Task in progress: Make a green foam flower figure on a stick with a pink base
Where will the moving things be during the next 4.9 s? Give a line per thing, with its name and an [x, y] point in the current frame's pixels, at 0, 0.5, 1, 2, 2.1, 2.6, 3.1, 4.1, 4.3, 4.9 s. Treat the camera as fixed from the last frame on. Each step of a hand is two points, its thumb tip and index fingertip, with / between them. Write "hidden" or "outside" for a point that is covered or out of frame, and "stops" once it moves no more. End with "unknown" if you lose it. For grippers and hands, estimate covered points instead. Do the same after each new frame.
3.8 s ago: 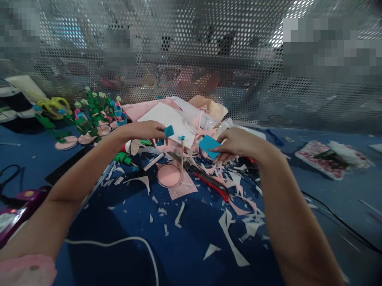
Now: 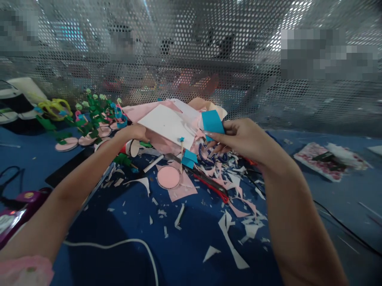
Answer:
green sheet: hidden hidden hidden [159, 124] [160, 113] [202, 115] [227, 106] [180, 129] [184, 128] [191, 127]
blue rectangular piece: [213, 124] [205, 129] [206, 127] [174, 138] [174, 134] [179, 143] [179, 143] [169, 158] stops
right hand: [205, 135]/[206, 140] [197, 141]/[200, 146] [199, 138]/[201, 145] [167, 143]/[171, 152] [167, 140]/[167, 148] [198, 118]/[194, 119] [217, 112]/[213, 114] [175, 137]/[177, 138] [177, 131]/[179, 135] [191, 127]/[179, 130]

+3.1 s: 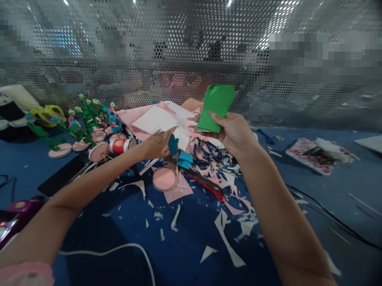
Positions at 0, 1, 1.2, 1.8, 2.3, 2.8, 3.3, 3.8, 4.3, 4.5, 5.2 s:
green sheet: [215, 107] [171, 131] [175, 130] [181, 129] [181, 123] [176, 129] [201, 126] [200, 116] [189, 108] [184, 110] [175, 132]
blue rectangular piece: [173, 145] [161, 160] stops
left hand: [168, 151]/[176, 130] [171, 120]/[173, 115] [167, 118]/[169, 121] [170, 121]/[169, 125] [178, 129]/[170, 108] [170, 128]/[168, 110] [173, 152]/[179, 152] [172, 137]/[175, 126] [168, 130]/[162, 127] [169, 123]/[152, 99] [169, 117]/[165, 113]
right hand: [207, 113]/[203, 115] [166, 139]/[169, 140] [167, 133]/[170, 136] [180, 129]/[170, 132] [189, 127]/[187, 136] [180, 133]/[181, 132] [220, 103]/[214, 105] [220, 97]/[216, 115] [202, 106]/[193, 108] [191, 114]/[188, 119] [186, 123]/[186, 118]

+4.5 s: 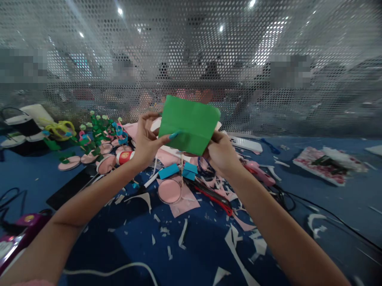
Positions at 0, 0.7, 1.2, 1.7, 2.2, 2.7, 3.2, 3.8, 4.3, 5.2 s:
green sheet: [188, 125] [180, 145] [183, 149] [179, 154] [187, 144] [197, 129] [194, 128] [189, 130] [193, 126] [179, 148]
left hand: [174, 137]/[158, 116] [175, 132]/[170, 127] [180, 142]/[176, 125] [178, 137]/[173, 131] [181, 137]/[171, 123] [182, 146]/[160, 122] [179, 145]/[160, 114] [177, 138]/[164, 103] [177, 136]/[159, 101] [177, 138]/[173, 123]
right hand: [195, 128]/[192, 133] [190, 137]/[191, 132] [197, 132]/[201, 129] [191, 135]/[194, 133] [201, 128]/[206, 129] [218, 118]/[222, 123] [217, 118]/[218, 124] [191, 133]/[191, 139] [192, 137]/[197, 133] [189, 135]/[201, 148]

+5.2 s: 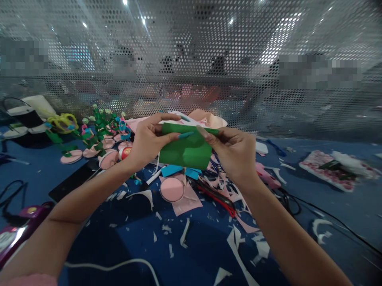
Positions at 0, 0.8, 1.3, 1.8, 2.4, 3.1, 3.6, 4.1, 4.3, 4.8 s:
green sheet: [186, 146] [187, 147] [190, 147] [193, 151] [194, 152] [195, 148] [196, 149] [197, 154] [196, 154] [190, 175]
left hand: [184, 136]/[181, 120] [184, 135]/[182, 125] [188, 137]/[181, 127] [190, 138]/[175, 132] [191, 141]/[180, 133] [185, 141]/[189, 129] [187, 142]/[189, 128] [183, 140]/[189, 131] [183, 142]/[189, 133] [182, 156]/[192, 123]
right hand: [198, 133]/[209, 147] [205, 131]/[208, 135] [207, 131]/[209, 134] [206, 133]/[216, 150] [207, 130]/[210, 133] [207, 132]/[216, 139] [208, 130]/[217, 139] [205, 132]/[214, 140] [205, 132]/[214, 141] [191, 156]/[206, 168]

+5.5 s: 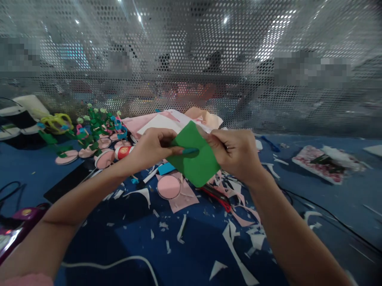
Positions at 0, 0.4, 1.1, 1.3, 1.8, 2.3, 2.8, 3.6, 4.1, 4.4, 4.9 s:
green sheet: [194, 154] [198, 146] [197, 137] [197, 135] [200, 133] [202, 132] [208, 128] [215, 124] [210, 128] [211, 128] [203, 132]
left hand: [190, 153]/[185, 147] [191, 146]/[180, 143] [180, 130]/[173, 127] [179, 128]/[171, 127] [186, 135]/[172, 135] [191, 144]/[183, 139] [194, 150]/[183, 145] [200, 159]/[184, 156] [195, 152]/[179, 152] [193, 156]/[181, 149] [190, 151]/[175, 144]
right hand: [204, 135]/[227, 152] [212, 127]/[233, 148] [221, 124]/[235, 150] [221, 124]/[232, 150] [224, 123]/[232, 151] [232, 123]/[235, 151] [240, 123]/[238, 153] [252, 118]/[240, 147] [244, 123]/[235, 152] [243, 123]/[236, 152] [235, 125]/[234, 153]

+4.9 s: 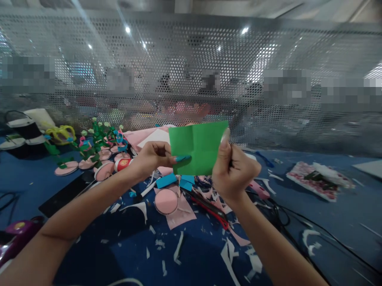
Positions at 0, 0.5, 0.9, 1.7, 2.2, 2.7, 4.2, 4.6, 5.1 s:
green sheet: [198, 149] [194, 151] [192, 152] [190, 154] [197, 149] [202, 146] [196, 150] [193, 152] [193, 151]
left hand: [186, 166]/[173, 159] [184, 159]/[175, 154] [183, 155]/[173, 151] [174, 140]/[163, 144] [190, 165]/[180, 162] [195, 171]/[180, 166] [187, 159]/[180, 155] [183, 154]/[175, 150] [184, 153]/[178, 146]
right hand: [224, 144]/[225, 168] [220, 145]/[221, 168] [219, 146]/[220, 169] [214, 146]/[217, 169] [224, 142]/[225, 167] [229, 142]/[228, 165] [225, 142]/[225, 167] [219, 144]/[222, 167] [220, 143]/[222, 166]

